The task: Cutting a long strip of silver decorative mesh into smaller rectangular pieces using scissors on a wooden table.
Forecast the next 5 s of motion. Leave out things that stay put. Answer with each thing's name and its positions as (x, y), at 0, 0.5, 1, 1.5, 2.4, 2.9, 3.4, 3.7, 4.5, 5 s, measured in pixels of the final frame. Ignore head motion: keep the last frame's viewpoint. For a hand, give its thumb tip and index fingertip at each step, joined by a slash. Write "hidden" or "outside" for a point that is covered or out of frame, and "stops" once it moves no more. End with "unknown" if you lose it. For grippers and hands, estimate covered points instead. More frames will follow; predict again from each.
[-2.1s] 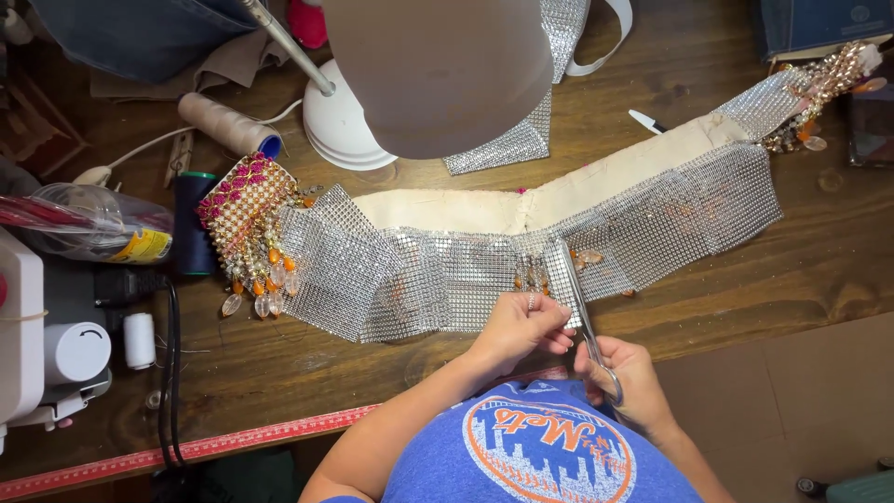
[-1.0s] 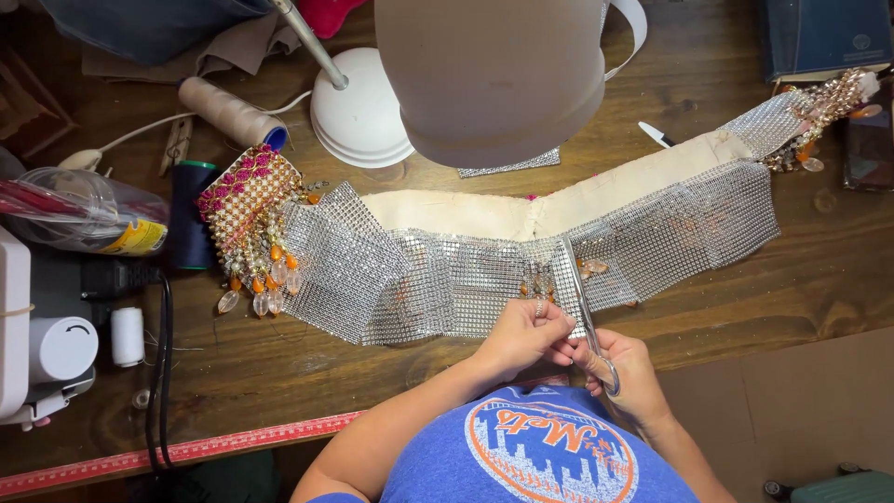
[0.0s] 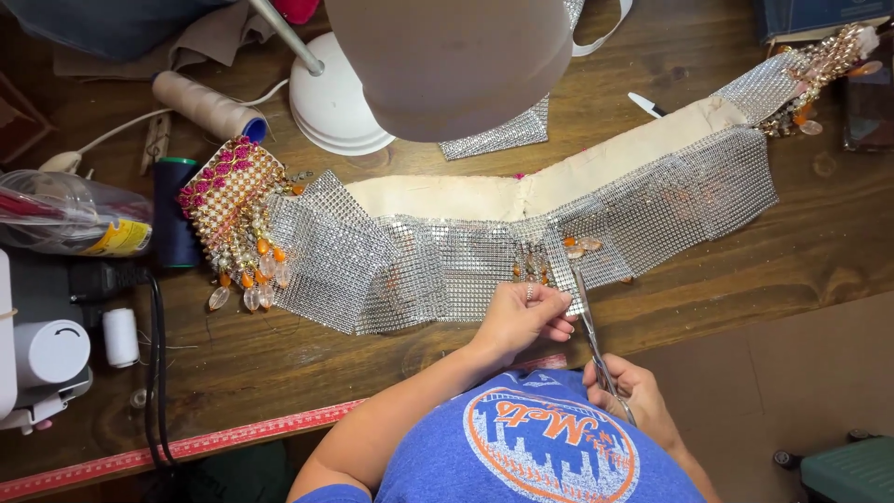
silver metal scissors: (596, 349) (594, 354) (596, 354) (593, 350) (582, 326) (581, 322) (584, 316) (589, 309) (598, 319) (585, 316)
right hand: (590, 394)/(586, 388) (576, 389)/(586, 394) (595, 393)/(582, 390) (579, 386)/(584, 393) (568, 349)/(572, 356) (562, 350)/(572, 355) (576, 340)/(572, 342) (588, 344)/(584, 340) (600, 357)/(591, 357) (573, 341)/(574, 344)

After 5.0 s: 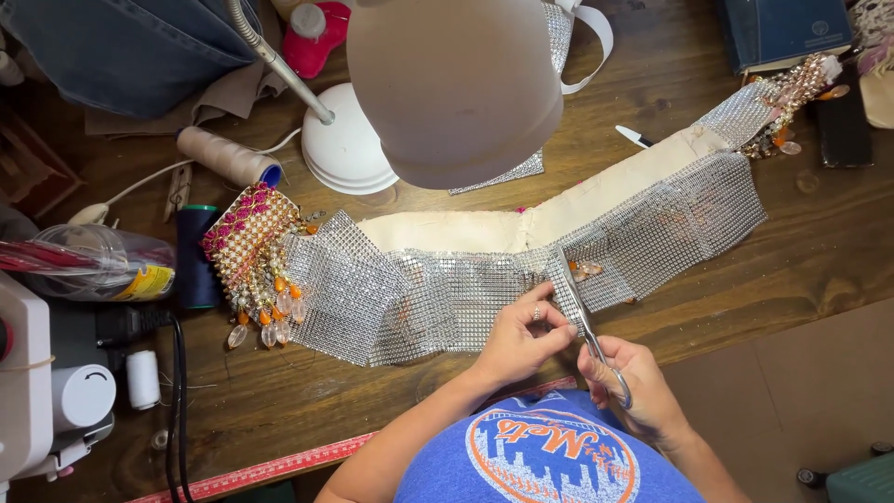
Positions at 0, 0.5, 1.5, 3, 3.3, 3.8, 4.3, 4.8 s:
silver metal scissors: (590, 335) (585, 334) (596, 377) (586, 351) (585, 345) (585, 346) (600, 380) (593, 386)
right hand: (580, 361)/(582, 364) (566, 360)/(583, 368) (586, 416)/(588, 415) (576, 380)/(578, 378) (573, 373)/(580, 380) (566, 377)/(582, 383) (612, 429)/(594, 426) (589, 431)/(586, 428)

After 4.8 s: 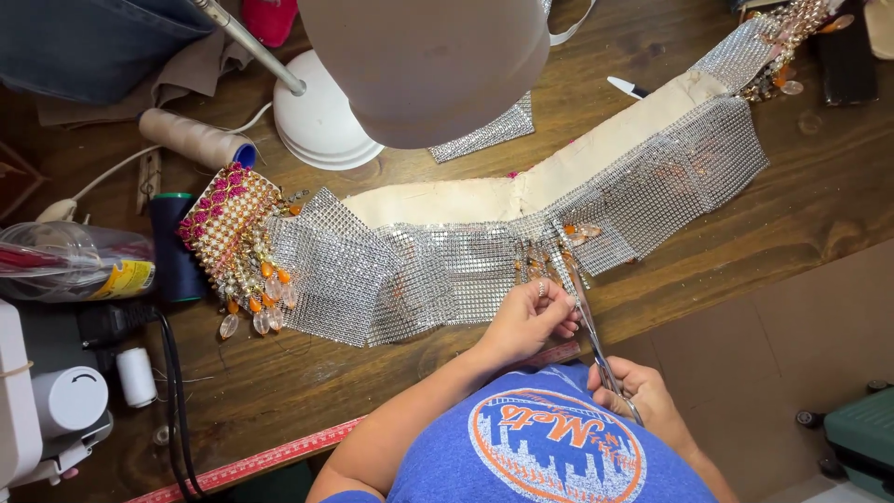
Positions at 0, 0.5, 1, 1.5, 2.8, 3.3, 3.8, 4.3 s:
silver metal scissors: (596, 349) (596, 345) (593, 343) (583, 327) (580, 310) (580, 308) (632, 333) (687, 311)
left hand: (574, 300)/(571, 310) (571, 301)/(570, 310) (570, 303)/(572, 310) (567, 306)/(569, 313) (566, 307)/(569, 315) (566, 307)/(567, 315) (539, 298)/(539, 310) (621, 263)/(605, 254)
right hand: (594, 394)/(591, 392) (585, 391)/(597, 395) (584, 391)/(595, 395) (578, 362)/(578, 359) (572, 336)/(567, 340) (565, 340)/(579, 343) (624, 386)/(627, 382) (679, 355)/(682, 356)

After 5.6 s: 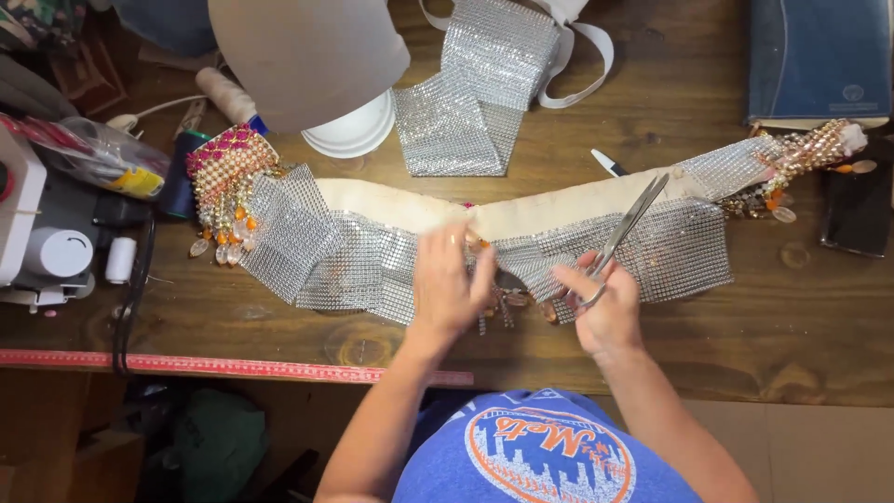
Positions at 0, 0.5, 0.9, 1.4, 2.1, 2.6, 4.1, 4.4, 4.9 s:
silver metal scissors: (616, 242) (611, 227) (587, 264) (853, 222) (843, 130) (756, 175) (683, 326) (717, 316) (664, 435)
beaded cream belt with silver mesh panels: (471, 247) (469, 245) (459, 257) (460, 259) (466, 257) (438, 251) (414, 249) (421, 248) (416, 241)
left hand: (492, 256)/(478, 234) (490, 277)/(483, 263) (523, 341)/(509, 339) (691, 164)/(673, 167) (745, 304)/(741, 303) (572, 282)/(573, 300) (577, 360)/(570, 333) (622, 348)/(652, 369) (635, 361)/(631, 358)
right hand: (556, 266)/(579, 260) (556, 252)/(575, 244) (541, 305)/(558, 293) (773, 248)/(807, 257) (787, 174)/(808, 180) (703, 221)/(718, 202) (617, 363)/(647, 350) (644, 351)/(673, 336) (674, 485)/(634, 461)

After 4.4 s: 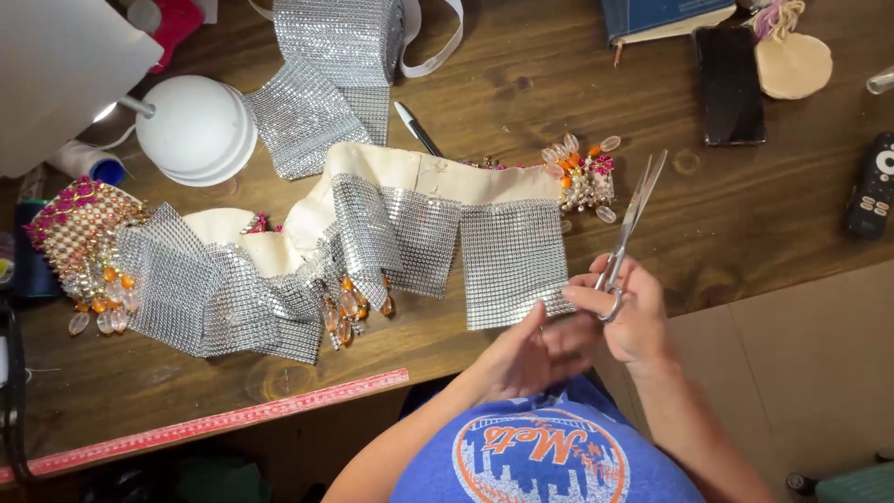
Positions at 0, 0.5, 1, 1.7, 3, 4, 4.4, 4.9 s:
silver metal scissors: (624, 235) (603, 366) (586, 356) (582, 354) (568, 339) (565, 308) stops
left hand: (540, 294)/(579, 306) (560, 303)/(559, 301) (561, 306)/(563, 307) (563, 313)/(562, 315) (557, 323)/(548, 337) (551, 323)/(535, 351) (555, 325)/(541, 352) (550, 324)/(543, 345)
right hand: (567, 290)/(592, 267) (618, 413)/(584, 401) (582, 394)/(570, 387) (565, 398)/(576, 402) (543, 364)/(553, 368) (546, 327)/(544, 332) (545, 329)/(542, 332) (542, 320)/(541, 333)

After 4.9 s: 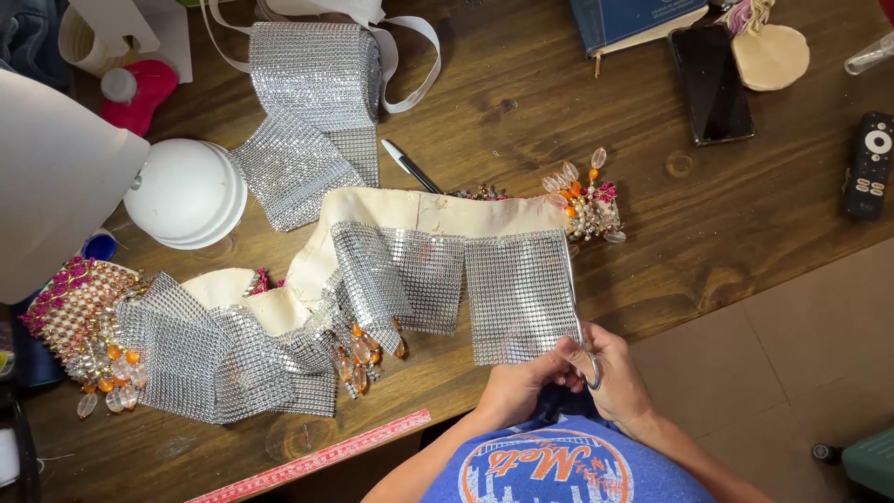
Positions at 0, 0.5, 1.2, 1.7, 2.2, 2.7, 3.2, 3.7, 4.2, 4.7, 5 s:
silver metal scissors: (578, 321) (576, 321) (571, 322) (572, 332) (568, 328) (567, 331) (572, 388) (566, 398) (565, 391) (562, 393) (558, 392)
left hand: (571, 346)/(566, 367) (538, 341)/(543, 347) (539, 347)/(536, 341) (539, 350)/(544, 357) (542, 343)/(547, 360) (541, 346)/(548, 357) (540, 351)/(542, 361) stops
right hand: (562, 341)/(561, 353) (561, 343)/(560, 348) (556, 345)/(559, 353) (552, 354)/(555, 359) (543, 347)/(545, 356) (542, 347)/(542, 355) (564, 433)/(556, 427) (552, 441)/(553, 441) (560, 433)/(549, 435) (536, 434)/(551, 447) (532, 433)/(544, 439)

